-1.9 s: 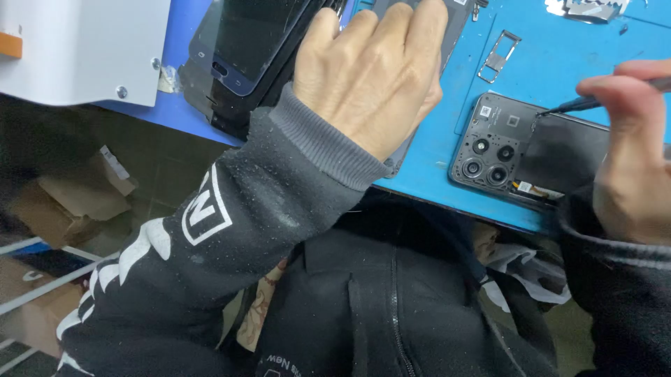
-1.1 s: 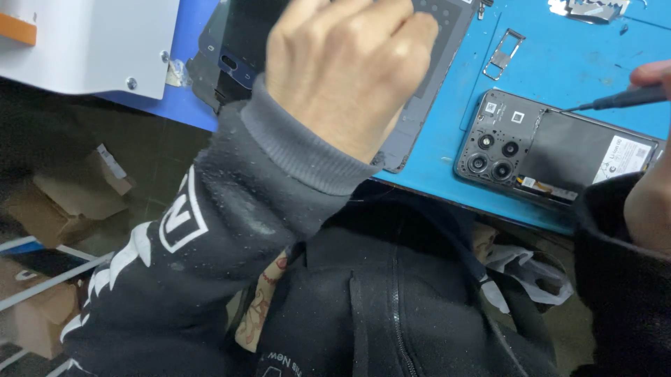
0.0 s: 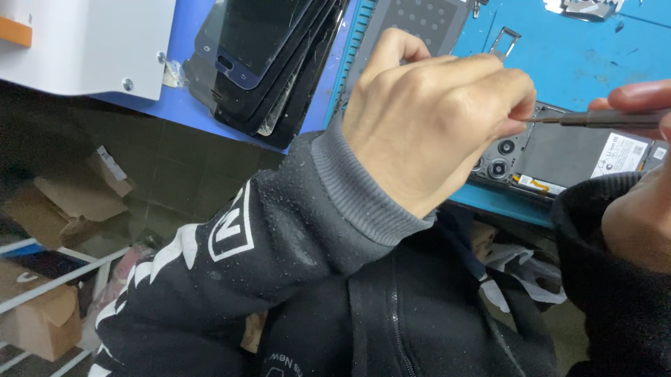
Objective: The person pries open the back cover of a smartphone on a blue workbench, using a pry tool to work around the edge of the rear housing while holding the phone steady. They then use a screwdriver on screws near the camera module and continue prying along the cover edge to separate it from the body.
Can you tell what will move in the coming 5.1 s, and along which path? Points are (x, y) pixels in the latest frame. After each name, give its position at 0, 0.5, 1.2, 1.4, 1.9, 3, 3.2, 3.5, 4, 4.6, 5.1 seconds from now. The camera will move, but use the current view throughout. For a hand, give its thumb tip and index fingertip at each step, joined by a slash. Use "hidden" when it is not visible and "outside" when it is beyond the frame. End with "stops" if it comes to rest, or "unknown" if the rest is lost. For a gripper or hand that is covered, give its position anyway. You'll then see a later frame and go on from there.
dark gray precision screwdriver: (608, 119) (597, 76) (607, 82) (603, 85) (573, 73) (554, 56) (552, 51) (560, 79) (560, 74) (556, 75) (561, 90)
left hand: (526, 123)/(506, 117) (493, 73)/(504, 76) (522, 91)/(509, 83) (512, 88)/(503, 85) (488, 142)/(473, 93) (487, 175)/(488, 138) (539, 210)/(554, 165) (566, 210)/(591, 161) (555, 208)/(584, 159) (556, 209)/(584, 161) (555, 213)/(583, 165)
right hand: outside/(625, 143) (646, 85)/(615, 69) outside/(645, 78) outside/(624, 82) (581, 94)/(554, 90) (571, 78)/(564, 55) (561, 68)/(552, 63) (569, 84)/(561, 75) (571, 82)/(559, 89) (556, 85)/(548, 85) (548, 98)/(546, 93)

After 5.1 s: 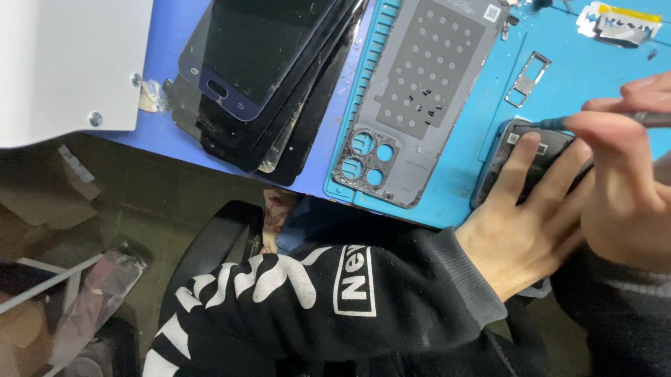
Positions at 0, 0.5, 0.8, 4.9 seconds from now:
dark gray precision screwdriver: (603, 120) (600, 100) (595, 102) hidden
left hand: (574, 241)/(608, 192) (581, 233)/(617, 181) (578, 235)/(611, 190) outside
right hand: (588, 129)/(583, 121) (633, 94)/(594, 94) (599, 119)/(585, 106) unknown

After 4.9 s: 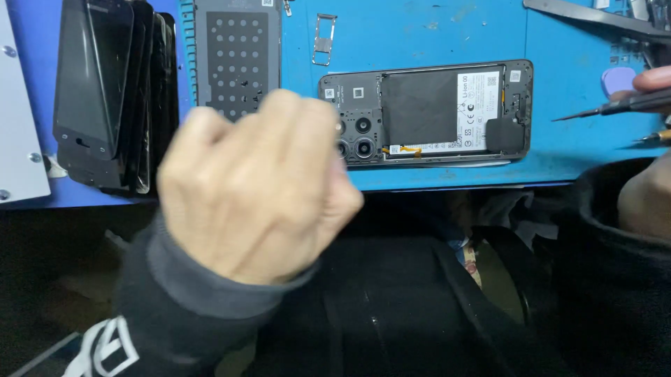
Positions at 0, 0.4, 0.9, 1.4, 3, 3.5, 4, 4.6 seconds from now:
dark gray precision screwdriver: hidden (602, 106) (596, 103) (588, 112) (573, 102) hidden hidden (575, 95)
left hand: (307, 144)/(307, 143) (460, 119)/(478, 100) (482, 136)/(490, 117) (471, 117)/(482, 115) (476, 151)/(483, 102) (470, 167)/(473, 138) (503, 190)/(524, 142) (505, 188)/(525, 141)

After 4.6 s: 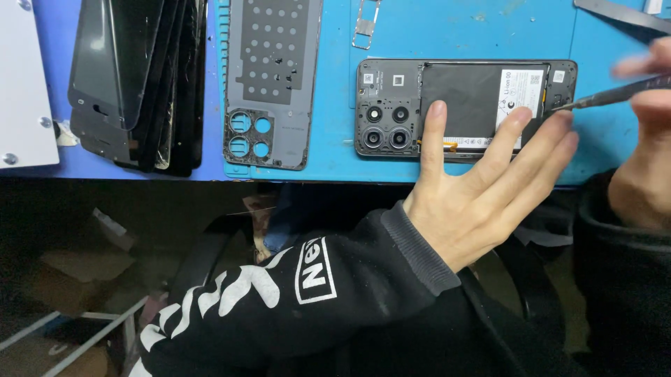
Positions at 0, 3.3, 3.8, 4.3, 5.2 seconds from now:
dark gray precision screwdriver: (616, 94) hidden hidden outside (662, 105)
left hand: (538, 185)/(567, 138) (223, 63)/(218, 106) (273, 92)/(265, 97) (552, 100)/(553, 118) (567, 102)/(562, 111)

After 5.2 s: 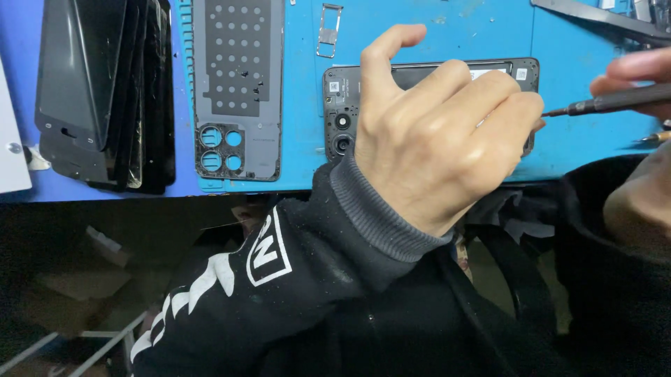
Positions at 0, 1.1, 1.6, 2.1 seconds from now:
dark gray precision screwdriver: (614, 103) (605, 107) (600, 103) (593, 108)
left hand: (519, 105)/(516, 113) (514, 141)/(510, 108) (498, 198)/(517, 130) (497, 175)/(518, 131)
right hand: (580, 147)/(599, 98) (632, 102)/(609, 112) (651, 119)/(610, 91) (643, 106)/(605, 114)

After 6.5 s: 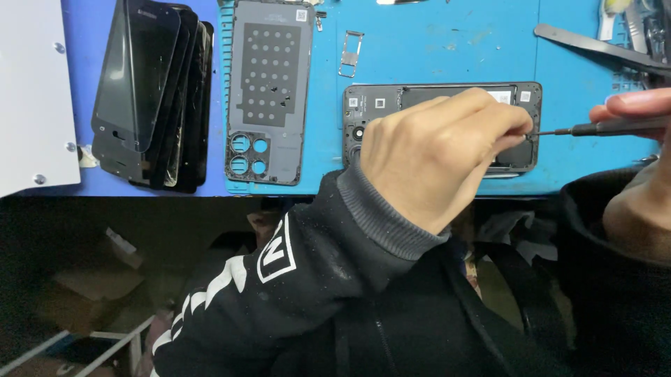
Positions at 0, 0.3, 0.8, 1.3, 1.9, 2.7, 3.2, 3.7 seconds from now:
dark gray precision screwdriver: (610, 128) (607, 132) (605, 140) (605, 118) (603, 118) (597, 113) (599, 111) (587, 102)
left hand: (522, 143)/(521, 129) (526, 142)/(522, 130) (532, 147)/(522, 134) (510, 130)/(524, 119) (536, 165)/(528, 130) (494, 177)/(497, 95) (483, 170)/(466, 111) (479, 161)/(459, 119)
right hand: (611, 142)/(612, 119) outside/(610, 135) (669, 149)/(613, 157) (634, 154)/(615, 140) (619, 129)/(604, 130) (648, 114)/(621, 110) (606, 114)/(608, 108) (616, 99)/(589, 104)

